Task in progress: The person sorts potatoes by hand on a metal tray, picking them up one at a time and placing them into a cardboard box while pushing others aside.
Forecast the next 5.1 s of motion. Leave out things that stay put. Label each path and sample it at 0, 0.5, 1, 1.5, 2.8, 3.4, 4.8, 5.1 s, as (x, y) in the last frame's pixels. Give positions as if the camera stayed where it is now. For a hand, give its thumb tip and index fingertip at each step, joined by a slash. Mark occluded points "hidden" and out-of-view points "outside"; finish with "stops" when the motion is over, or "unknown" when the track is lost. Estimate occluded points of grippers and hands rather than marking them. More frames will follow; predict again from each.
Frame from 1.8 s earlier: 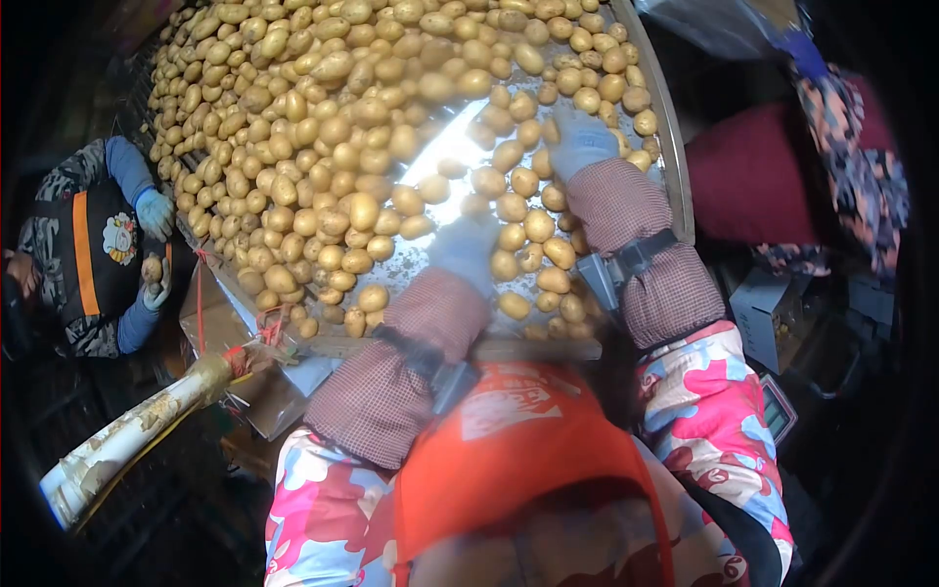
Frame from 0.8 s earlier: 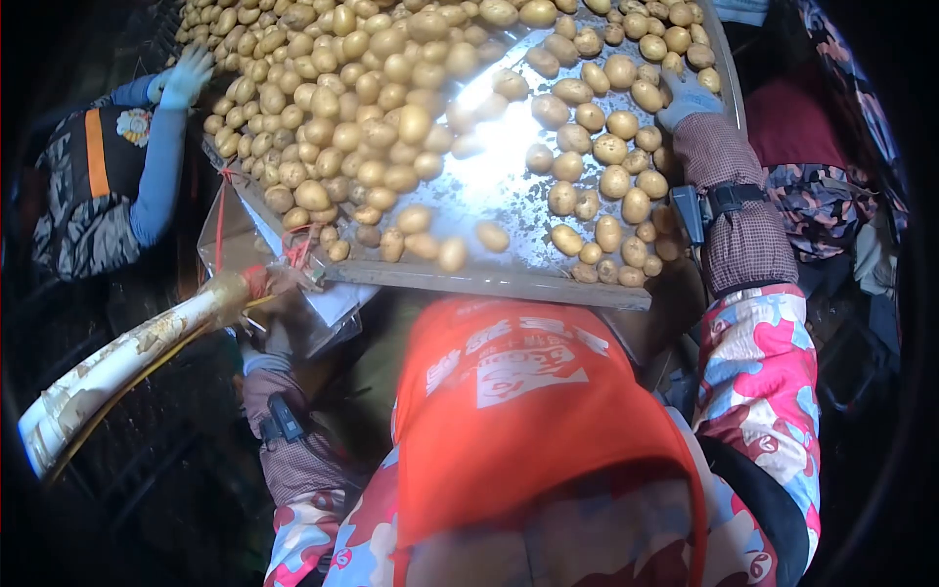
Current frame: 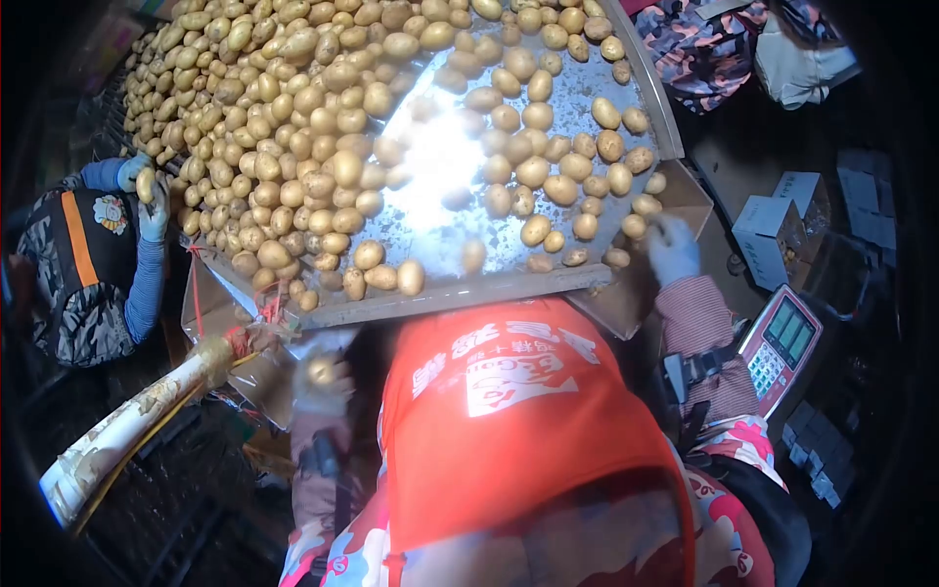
round yellow potato: hidden hidden hidden (518, 57) (386, 316) (380, 354) (336, 422) (316, 446)
yellow potato: hidden hidden hidden hidden hidden (380, 315) (298, 362) hidden
left hand: (305, 353)/(320, 347) (349, 309)/(377, 303) (386, 257)/(412, 257) (383, 255)/(410, 259) (381, 290)/(408, 277) (361, 318)/(385, 299) (310, 413)/(319, 398) (288, 442)/(294, 429)
right hand: (650, 225)/(650, 209) (520, 172)/(512, 145) (547, 244)/(544, 216) (524, 70)/(514, 33) (579, 180)/(577, 150) (465, 251)/(458, 234) (260, 399)/(248, 386) (275, 291)/(256, 285)

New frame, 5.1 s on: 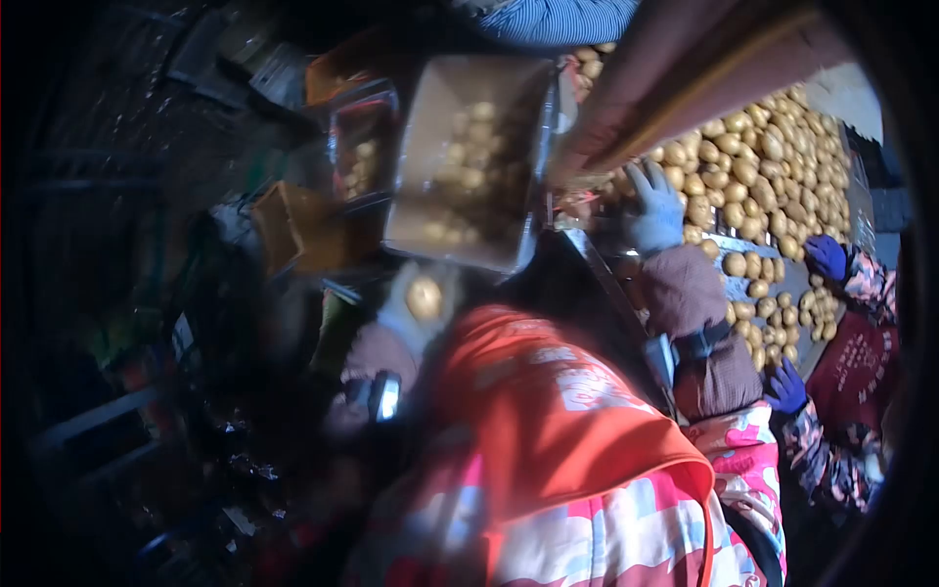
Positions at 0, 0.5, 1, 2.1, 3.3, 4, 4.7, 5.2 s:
left hand: (405, 260)/(425, 260) (504, 246)/(524, 248) (441, 197)/(453, 196) (664, 275)/(656, 294) stops
right hand: (622, 201)/(618, 176) (579, 268)/(586, 237) (711, 388)/(723, 377) (775, 291)/(780, 274) (742, 356)/(762, 341) (761, 372)/(778, 368) (741, 408)/(758, 393) (702, 418)/(698, 400)

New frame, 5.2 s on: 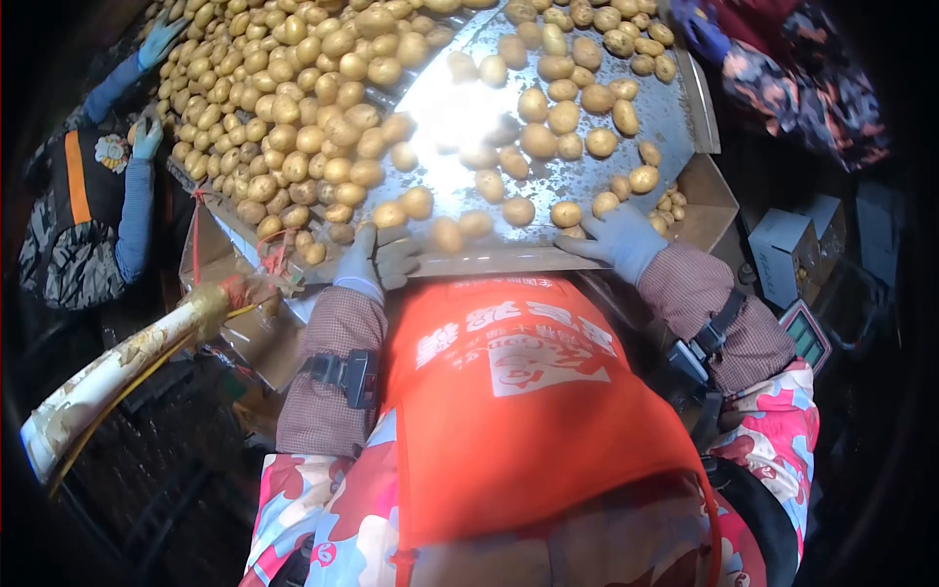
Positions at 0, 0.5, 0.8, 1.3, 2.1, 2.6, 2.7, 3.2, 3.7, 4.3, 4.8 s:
blemished brownish potato: hidden (545, 174) (454, 226) (373, 310) hidden hidden hidden hidden hidden hidden hidden
yellow potato: hidden hidden hidden hidden hidden hidden hidden (563, 97) (318, 351) hidden hidden
brownish potato: hidden hidden hidden hidden hidden hidden hidden hidden hidden (391, 306) (361, 346)
left hand: (367, 221)/(402, 231) (387, 220)/(425, 225) (442, 205)/(476, 191) (377, 303)/(385, 292) (360, 285)/(367, 271) (464, 222)/(477, 222) (434, 219)/(449, 220) (477, 199)/(496, 197) (302, 327)/(314, 321) (383, 295)/(392, 284) (343, 327)/(353, 325)
right hand: (596, 244)/(563, 240) (546, 210)/(529, 160) (513, 82)/(517, 53) (468, 230)/(439, 199) (645, 134)/(655, 115) (584, 95)/(583, 68) (606, 62)/(607, 33) (555, 119)/(555, 89) (569, 49)/(561, 18) (431, 270)/(391, 242) (346, 203)/(306, 204)

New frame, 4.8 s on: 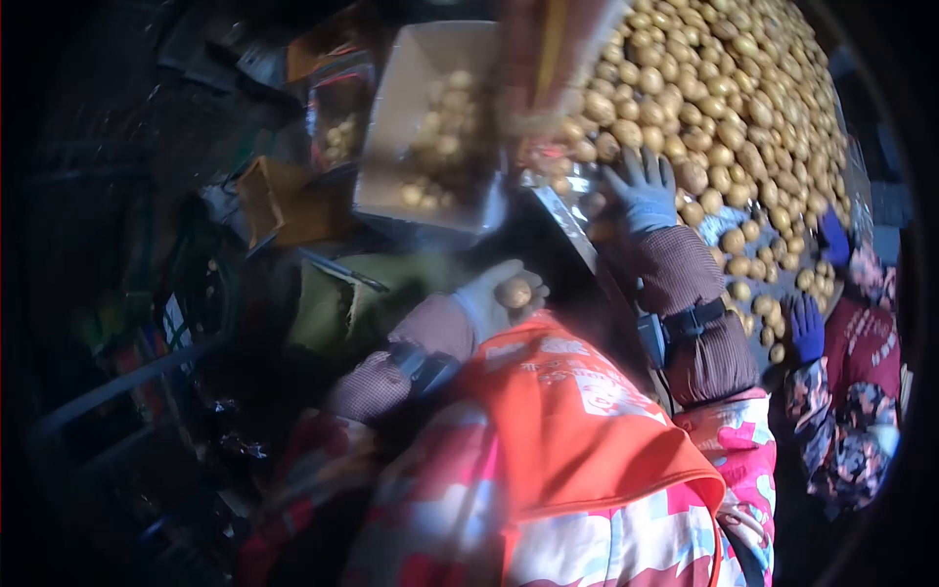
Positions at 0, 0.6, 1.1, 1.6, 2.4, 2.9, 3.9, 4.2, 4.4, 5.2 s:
brownish potato: (514, 293) (384, 145) (285, 46) hidden hidden hidden hidden hidden hidden hidden
left hand: (519, 266)/(526, 273) (392, 217)/(404, 201) (343, 101)/(371, 100) (623, 259)/(620, 273) (626, 234)/(619, 258) (614, 226)/(606, 250) (785, 216)/(799, 191) (747, 304)/(766, 275) (709, 324)/(738, 313) (688, 291)/(701, 277)
right hand: (626, 206)/(610, 167) (600, 204)/(597, 160) (590, 262)/(601, 230) (671, 359)/(700, 347) (713, 360)/(720, 349) (722, 305)/(744, 290) (691, 378)/(723, 372) (690, 378)/(722, 372) (692, 379)/(723, 374) (729, 315)/(746, 295)

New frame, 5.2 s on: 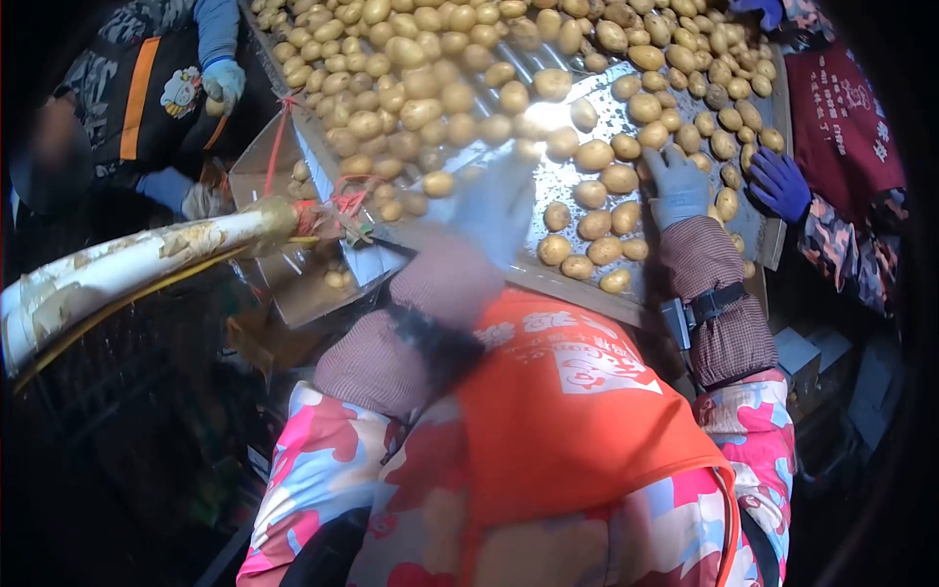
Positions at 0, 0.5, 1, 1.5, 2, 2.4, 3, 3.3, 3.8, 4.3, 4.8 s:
oval tan potato: hidden (515, 269) (361, 323) hidden hidden hidden hidden hidden hidden hidden hidden
oval tan potato: hidden (476, 224) (476, 224) (476, 224) (443, 202) (340, 317) hidden hidden hidden hidden hidden
large tan potato: hidden (523, 198) (523, 198) (523, 198) (501, 179) (338, 282) hidden hidden hidden hidden hidden
large round yellow potato: hidden hidden hidden hidden hidden hidden (457, 248) (475, 243) (515, 219) (519, 216) (490, 199)
left hand: (539, 201)/(545, 176) (524, 262)/(539, 239) (358, 278)/(393, 270) (450, 255)/(445, 225) (465, 199)/(470, 184) (317, 267)/(341, 256) (491, 241)/(491, 229) (469, 205)/(497, 204) (538, 213)/(556, 175) (531, 208)/(552, 174) (504, 136)/(533, 149)
right hand: (649, 180)/(645, 146) (591, 159)/(588, 126) (592, 215)/(586, 182) (606, 177)/(595, 148) (476, 192)/(490, 154) (536, 98)/(531, 61) (599, 43)/(609, 29) (617, 95)/(621, 77) (613, 132)/(617, 116) (596, 94)/(609, 68) (628, 79)/(639, 63)

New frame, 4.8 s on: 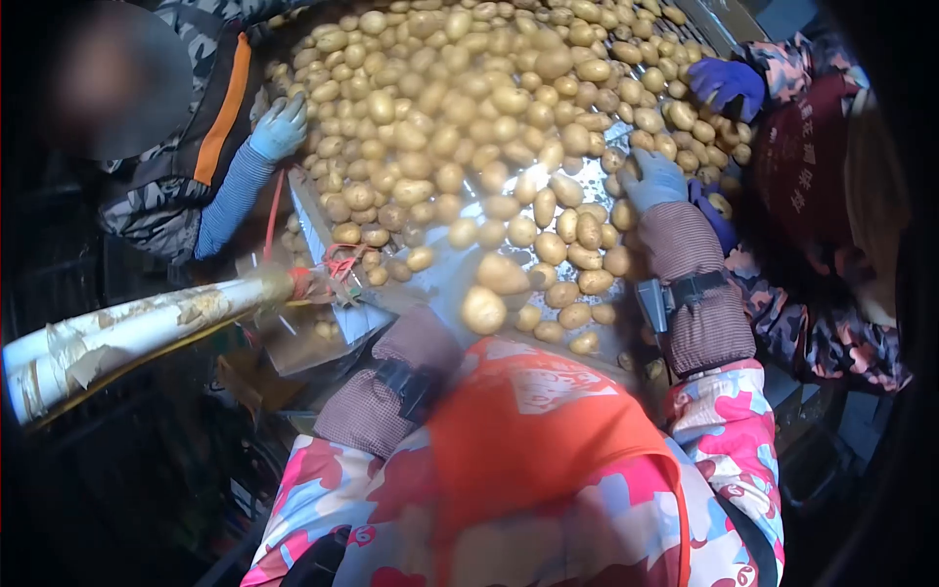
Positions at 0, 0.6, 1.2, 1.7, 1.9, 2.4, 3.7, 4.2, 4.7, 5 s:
large round yellow potato: (483, 310) (446, 334) (346, 408) hidden hidden hidden hidden hidden hidden hidden
oblong brownish potato: (502, 274) (454, 297) (331, 380) hidden hidden hidden hidden hidden hidden hidden
oval yellow potato: hidden hidden hidden hidden hidden (551, 409) (590, 272) (550, 226) (584, 222) (567, 321)
left hand: (502, 256)/(523, 256) (440, 294)/(469, 285) (314, 377)/(333, 372) (279, 369)/(294, 353) (338, 362)/(359, 353) (590, 396)/(586, 406) (622, 361)/(610, 369) (641, 268)/(634, 280) (600, 187)/(615, 204) (562, 278)/(599, 273)
right hand: (619, 174)/(632, 154) (560, 206)/(566, 182) (431, 311)/(419, 295) (347, 380)/(338, 373) (309, 413)/(289, 389) (582, 475)/(590, 461) (505, 439)/(517, 433) (564, 401)/(570, 395) (661, 375)/(671, 368) (623, 301)/(660, 291)

